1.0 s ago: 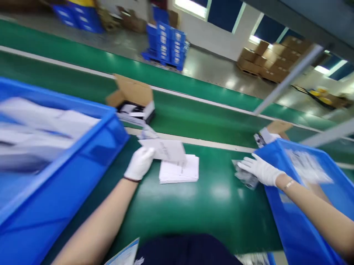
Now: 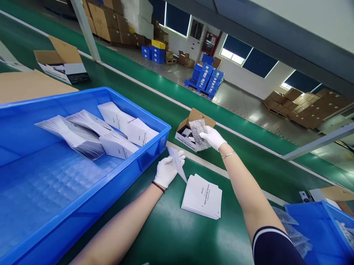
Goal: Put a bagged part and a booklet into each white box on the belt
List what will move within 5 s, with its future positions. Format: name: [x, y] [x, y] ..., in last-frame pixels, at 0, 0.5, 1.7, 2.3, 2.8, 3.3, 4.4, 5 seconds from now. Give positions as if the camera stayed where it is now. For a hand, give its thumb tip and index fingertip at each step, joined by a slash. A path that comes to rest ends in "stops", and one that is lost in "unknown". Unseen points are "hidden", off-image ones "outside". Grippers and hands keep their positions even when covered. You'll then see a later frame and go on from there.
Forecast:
white booklet: [177, 163] [181, 158] [222, 147] [311, 189] stops
white booklet: [203, 196] [203, 196] [203, 196] [209, 193] [202, 174] hidden [210, 173] [196, 158]
part in clear bubble bag: hidden hidden hidden hidden hidden [268, 198] [197, 163] [239, 177]
left hand: [173, 157]/[177, 153] [174, 158]/[177, 155] [187, 160]/[191, 157] [196, 172]/[198, 167] [194, 170]/[193, 166] unknown
right hand: [201, 134]/[199, 131] [196, 134]/[197, 136] [217, 151]/[218, 144] [222, 193]/[226, 188] [234, 192]/[234, 188] [283, 202]/[275, 194] unknown

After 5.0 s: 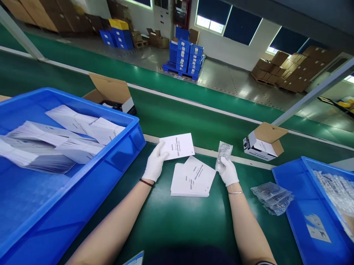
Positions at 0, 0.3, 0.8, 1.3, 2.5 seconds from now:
white booklet: [177, 146] [169, 141] [166, 140] [158, 161] [164, 136]
part in clear bubble bag: [223, 155] [224, 153] [220, 153] [208, 151] [157, 121]
left hand: [168, 152]/[163, 141] [165, 150]/[163, 142] [162, 150]/[161, 145] [159, 150]/[160, 154] [159, 146]/[161, 142]
right hand: [221, 157]/[221, 154] [224, 154]/[223, 151] [219, 155]/[218, 150] [209, 151]/[206, 148] [168, 147]/[163, 141]

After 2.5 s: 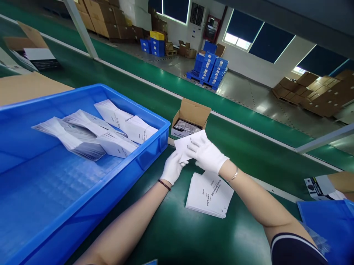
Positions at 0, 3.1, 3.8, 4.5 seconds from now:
white booklet: [190, 144] [326, 183] stops
white booklet: [214, 193] [203, 164] [200, 162] [200, 164]
part in clear bubble bag: hidden [259, 191] [242, 176] [241, 172]
left hand: [183, 153]/[184, 148] [198, 166]/[196, 158] [193, 163]/[182, 148] [194, 162]/[192, 155]
right hand: [193, 156]/[188, 149] [255, 197]/[254, 184] [242, 176]/[240, 169] [237, 174]/[234, 169]

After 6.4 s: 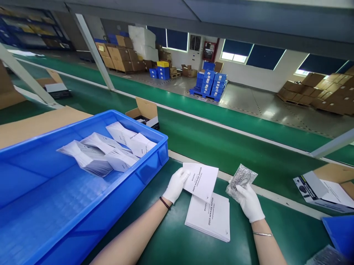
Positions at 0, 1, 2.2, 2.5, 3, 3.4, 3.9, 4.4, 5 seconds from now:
white booklet: [200, 180] [202, 184] [179, 180] [182, 180] [195, 167] [196, 165] [204, 142] [231, 154] [231, 154]
part in clear bubble bag: [241, 182] [240, 182] [192, 143] [178, 136] [185, 140] [193, 145] hidden hidden hidden
white booklet: [209, 214] [209, 214] [209, 214] [209, 214] [209, 214] [209, 214] [209, 214] [220, 206] [196, 163]
left hand: [191, 171]/[192, 171] [192, 172]/[191, 176] [186, 174]/[191, 173] [187, 172]/[191, 173] [182, 164]/[183, 162] [182, 164]/[188, 163] [187, 167]/[190, 164] [196, 176]/[199, 172] [189, 170]/[189, 163]
right hand: [238, 185]/[235, 178] [237, 185]/[235, 177] [198, 146]/[195, 138] [180, 133]/[179, 132] [189, 137]/[189, 138] [191, 178]/[186, 169] [196, 158]/[200, 146] [235, 209]/[239, 202] [227, 163]/[225, 158]

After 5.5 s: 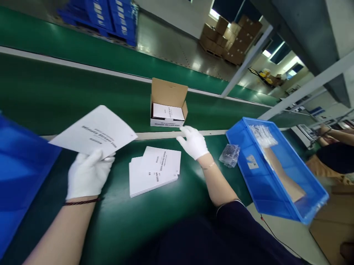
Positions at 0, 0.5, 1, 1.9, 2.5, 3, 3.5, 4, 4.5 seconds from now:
white booklet: [95, 133] [109, 136] [123, 139] [129, 139] [121, 139] [122, 139] [123, 139] [124, 140] [124, 150]
part in clear bubble bag: hidden [223, 150] [202, 152] [197, 147] [195, 146] [194, 147] [194, 148] [194, 148] hidden
left hand: [111, 151]/[100, 146] [113, 154]/[92, 137] [115, 148]/[89, 136] [118, 150]/[109, 140] [110, 150]/[107, 144] [105, 147]/[110, 144] [105, 148]/[110, 144] [107, 148]/[112, 145] [105, 150]/[107, 150]
right hand: [182, 136]/[183, 128] [222, 149]/[230, 141] [197, 155]/[200, 147] [192, 146]/[191, 144] [192, 143]/[191, 139] [190, 144]/[190, 140] stops

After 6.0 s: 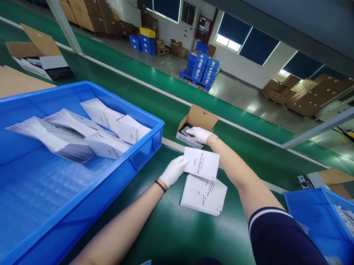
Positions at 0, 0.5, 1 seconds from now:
white booklet: [201, 163] [196, 152] [213, 140]
part in clear bubble bag: [190, 133] [203, 136] hidden
left hand: [190, 160]/[192, 158] [185, 156]/[186, 150] [187, 158]/[189, 153]
right hand: [195, 137]/[185, 132] [199, 158]/[192, 152] [209, 156]/[214, 149]

